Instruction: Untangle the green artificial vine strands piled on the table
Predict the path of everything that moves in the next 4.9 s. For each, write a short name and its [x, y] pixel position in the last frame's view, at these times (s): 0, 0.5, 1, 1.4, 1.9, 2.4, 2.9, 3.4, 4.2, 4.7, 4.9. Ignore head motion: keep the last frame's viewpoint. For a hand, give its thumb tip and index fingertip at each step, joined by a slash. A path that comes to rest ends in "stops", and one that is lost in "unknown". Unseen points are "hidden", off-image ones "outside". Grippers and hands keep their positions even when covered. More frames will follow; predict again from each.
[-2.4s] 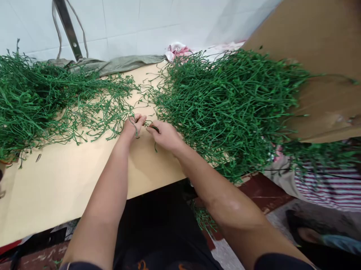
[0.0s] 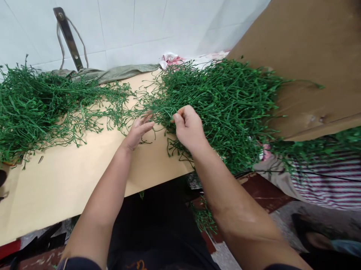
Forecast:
tangled bunch of green vine strands: [155, 113] [147, 111] [140, 122] [129, 121] [133, 120] [126, 122] [136, 122] [136, 121] [132, 121] [136, 121] [137, 121]
left hand: [156, 122]/[156, 111] [147, 114]/[145, 108] [155, 117]/[159, 120] [134, 112]/[136, 115] [145, 115]/[151, 116] [128, 109]/[134, 116] [143, 114]/[154, 117] [143, 114]/[150, 119] [137, 112]/[142, 117] [145, 115]/[148, 117] [148, 116]/[151, 117]
right hand: [175, 113]/[178, 119] [165, 124]/[168, 130] [159, 127]/[169, 138] [148, 143]/[159, 153] [144, 124]/[147, 129] [138, 148]/[146, 155] [146, 125]/[150, 131] [145, 127]/[151, 135] [175, 178]/[184, 185] unknown

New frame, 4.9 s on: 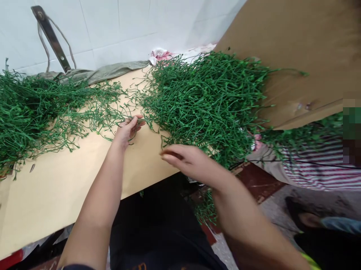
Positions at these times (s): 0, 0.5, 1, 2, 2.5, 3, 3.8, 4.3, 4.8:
tangled bunch of green vine strands: [129, 121] [124, 120] [127, 120] [120, 121] [129, 120] [124, 119] [123, 122] [120, 122] [119, 122]
short green vine sprig: hidden hidden hidden hidden hidden [150, 128] [143, 137] [141, 140] [155, 141]
left hand: [139, 116]/[142, 117] [136, 115]/[141, 114] [141, 116]/[142, 118] [126, 115]/[134, 115] [141, 117]/[146, 115] [137, 113]/[142, 116] [139, 116]/[139, 119] [133, 119]/[135, 121] [129, 112]/[133, 117]
right hand: [163, 156]/[163, 159] [144, 123]/[147, 131] [141, 128]/[146, 136] [200, 182]/[203, 189] [140, 129]/[139, 130] [146, 124]/[150, 135] [140, 138]/[143, 144] [139, 149]/[141, 154] [159, 146]/[155, 147]

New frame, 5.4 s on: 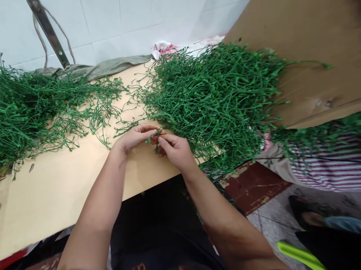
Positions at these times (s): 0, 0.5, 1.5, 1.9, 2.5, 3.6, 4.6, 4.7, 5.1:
short green vine sprig: [156, 138] [162, 136] [163, 138] [164, 138] [164, 138] [166, 131] [281, 149] [263, 154] hidden
left hand: [159, 132]/[160, 131] [162, 136]/[160, 140] [163, 134]/[163, 138] [167, 136]/[160, 145] [167, 137]/[162, 145] [168, 130]/[165, 127] [201, 186]/[199, 182] [202, 192]/[207, 185] [195, 170]/[204, 174]
right hand: [155, 137]/[155, 145] [163, 132]/[165, 138] [161, 130]/[166, 133] [163, 129]/[169, 132] [164, 130]/[170, 132] [162, 121]/[169, 125] [274, 133]/[272, 135] [267, 155]/[264, 157] [237, 172]/[233, 177]

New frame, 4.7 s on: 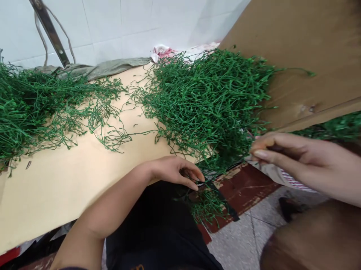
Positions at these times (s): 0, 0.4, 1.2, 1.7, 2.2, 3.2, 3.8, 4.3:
long green vine strand: hidden hidden [140, 108] [143, 111] [128, 124] [117, 154] [130, 157] [128, 158]
left hand: [196, 190]/[201, 184] [190, 169]/[199, 173] [181, 152]/[184, 150] [152, 118]/[151, 121] [118, 106]/[120, 113] [112, 106]/[115, 116] [152, 121]/[145, 129] [149, 120]/[142, 127]
right hand: [256, 154]/[253, 156] [229, 170]/[226, 175] [158, 110]/[158, 113] [153, 124]/[153, 129] [146, 136]/[146, 140] [156, 133]/[153, 128] [149, 130]/[151, 137] [143, 128]/[143, 128]

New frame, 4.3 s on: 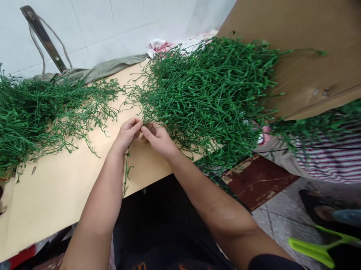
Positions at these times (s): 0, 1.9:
left hand: [145, 120]/[140, 127] [139, 114]/[135, 125]
right hand: [139, 128]/[141, 128] [214, 179]/[218, 181]

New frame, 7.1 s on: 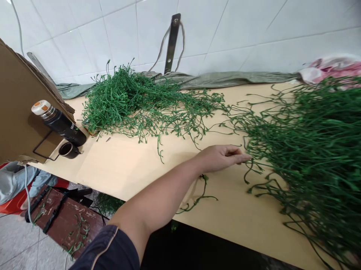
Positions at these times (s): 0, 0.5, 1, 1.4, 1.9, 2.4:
long green vine strand: [203, 184] [204, 185] [206, 186] [204, 181] [213, 181] [212, 183]
small branched green vine sprig: hidden hidden hidden [250, 168] [272, 204] outside
left hand: [256, 159]/[240, 164] [255, 159]/[240, 164] [252, 159]/[240, 165] [253, 152]/[243, 157] [237, 134]/[231, 142] [250, 134]/[245, 145]

